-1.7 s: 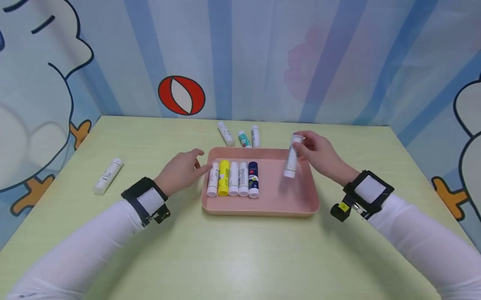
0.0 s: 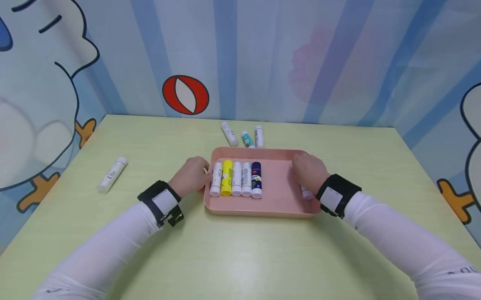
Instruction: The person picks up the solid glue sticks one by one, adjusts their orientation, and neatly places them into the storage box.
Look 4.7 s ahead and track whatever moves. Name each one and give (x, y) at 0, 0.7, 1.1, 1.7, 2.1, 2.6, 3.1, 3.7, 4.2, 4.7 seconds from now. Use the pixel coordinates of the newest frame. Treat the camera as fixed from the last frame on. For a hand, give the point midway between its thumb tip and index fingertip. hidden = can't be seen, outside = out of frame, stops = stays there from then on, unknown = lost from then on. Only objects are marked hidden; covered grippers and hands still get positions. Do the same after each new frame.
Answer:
white glue stick: (113, 174) (113, 174) (113, 174) (113, 174) (113, 174) (113, 174) (115, 171) (115, 172) (143, 163) (185, 162)
left hand: (214, 174) (214, 174) (214, 174) (215, 174) (193, 164) (127, 160) (119, 170) (123, 176) (151, 167) (186, 165)
right hand: (292, 167) (297, 158) (304, 170) (304, 172) (304, 172) (305, 172) (304, 172) (304, 172) (305, 173) (302, 158)

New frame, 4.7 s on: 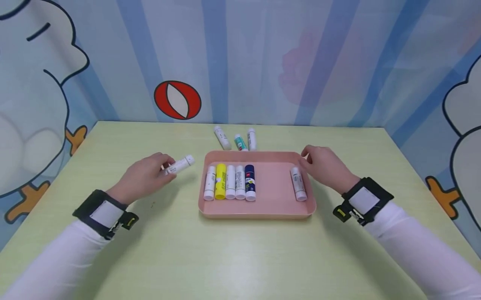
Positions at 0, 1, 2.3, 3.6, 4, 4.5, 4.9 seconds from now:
white glue stick: (177, 167) (233, 179) (249, 178) (291, 177) (286, 180) (286, 179) (288, 183)
left hand: (180, 170) (226, 180) (223, 171) (210, 173) stops
right hand: (294, 160) (237, 175) (256, 180) (285, 181) (285, 187) (284, 189) (286, 185)

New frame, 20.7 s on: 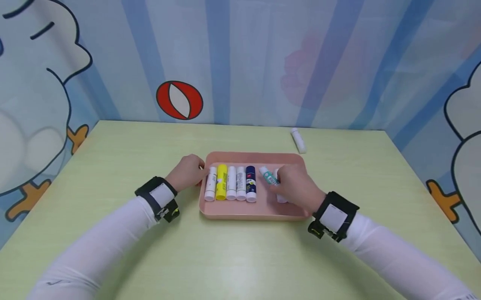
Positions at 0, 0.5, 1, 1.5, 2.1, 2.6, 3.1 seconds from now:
right hand: (270, 185) (268, 186) (264, 187) (278, 167) (314, 150) (344, 140) unknown

